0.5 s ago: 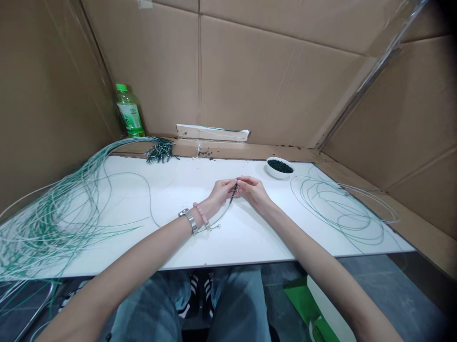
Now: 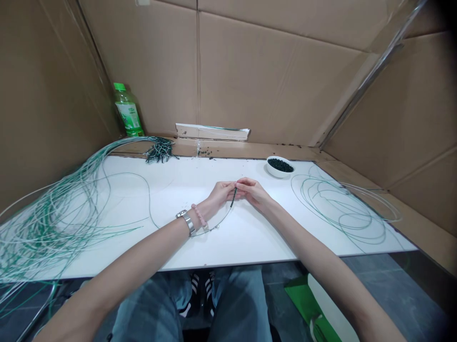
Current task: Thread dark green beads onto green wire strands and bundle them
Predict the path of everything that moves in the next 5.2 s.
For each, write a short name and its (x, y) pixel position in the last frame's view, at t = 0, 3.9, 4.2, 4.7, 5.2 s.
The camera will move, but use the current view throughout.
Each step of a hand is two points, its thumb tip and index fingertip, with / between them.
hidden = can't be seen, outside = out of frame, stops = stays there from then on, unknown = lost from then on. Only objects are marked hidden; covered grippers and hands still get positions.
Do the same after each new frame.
green wire strand with beaded tip: (228, 212) (103, 46) (141, 139) hidden hidden
left hand: (241, 183)/(244, 187) outside outside/(12, 277) unknown
right hand: (238, 178)/(234, 180) (149, 38)/(154, 41) (159, 126)/(163, 125) (177, 135)/(176, 133) (334, 163)/(333, 163)

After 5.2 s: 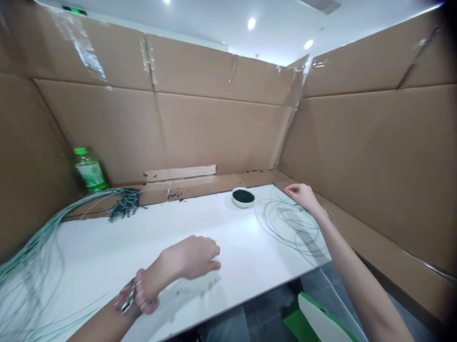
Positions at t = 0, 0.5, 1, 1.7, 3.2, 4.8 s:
bare green wire strand: hidden hidden (289, 208) (304, 206) (302, 189) (229, 120)
right hand: (280, 189)/(280, 189) (289, 212)/(290, 210) (291, 198)/(290, 196) (295, 189)/(291, 190) (330, 142)/(327, 137) (312, 168)/(312, 168)

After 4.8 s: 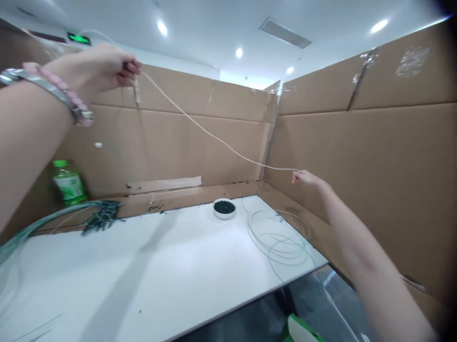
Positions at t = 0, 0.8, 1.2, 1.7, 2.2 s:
bare green wire strand: (211, 135) (147, 303) (130, 292) (44, 265) (50, 284)
right hand: (287, 179)/(288, 179) (126, 175)/(144, 192) (156, 146)/(145, 151) (76, 251)/(77, 273) (86, 284)/(85, 299)

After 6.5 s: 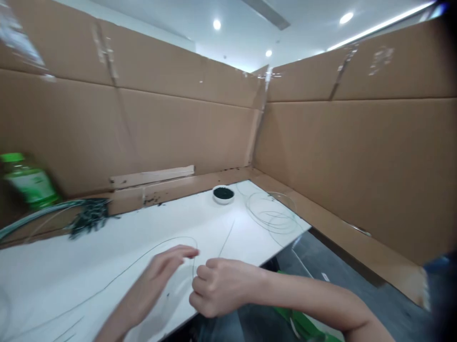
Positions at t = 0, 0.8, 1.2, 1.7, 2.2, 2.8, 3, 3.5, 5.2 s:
bare green wire strand: (175, 238) (142, 231) (143, 230) (135, 224) (133, 223) (133, 223) (133, 223) (133, 222) (133, 230)
right hand: (200, 291)/(206, 295) (210, 248)/(199, 241) (193, 244)/(179, 259) (215, 190)/(217, 187) (216, 194)/(218, 190) (196, 220)/(196, 219) (194, 221)/(195, 221) (197, 220)/(197, 221) (196, 217)/(197, 218)

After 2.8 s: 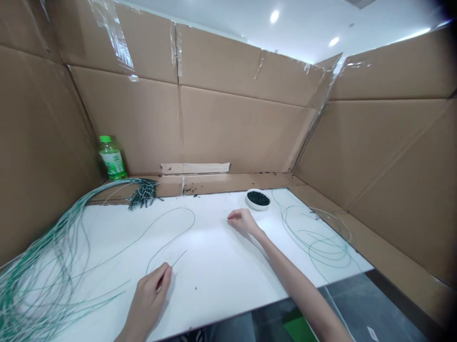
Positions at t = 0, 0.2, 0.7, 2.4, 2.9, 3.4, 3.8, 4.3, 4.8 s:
right hand: (226, 219)/(227, 217) (225, 220)/(225, 219) (227, 219)/(227, 220) (227, 216)/(227, 217) (228, 217)/(227, 217) (229, 215)/(228, 216) (228, 216)/(228, 216) (228, 217)/(228, 218) (233, 211)/(234, 210)

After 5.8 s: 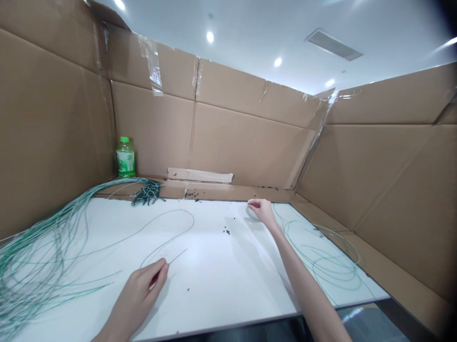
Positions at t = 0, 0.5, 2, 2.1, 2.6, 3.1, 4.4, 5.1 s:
left hand: (166, 268)/(161, 283) (165, 270)/(160, 284) (165, 275)/(156, 292) (165, 275)/(157, 292) (165, 272)/(160, 287) stops
right hand: (246, 206)/(247, 205) (233, 224)/(232, 224) (232, 225)/(234, 225) (232, 225)/(234, 224) (240, 213)/(241, 211) (251, 207)/(252, 204) (234, 219)/(234, 218) (255, 209)/(256, 207)

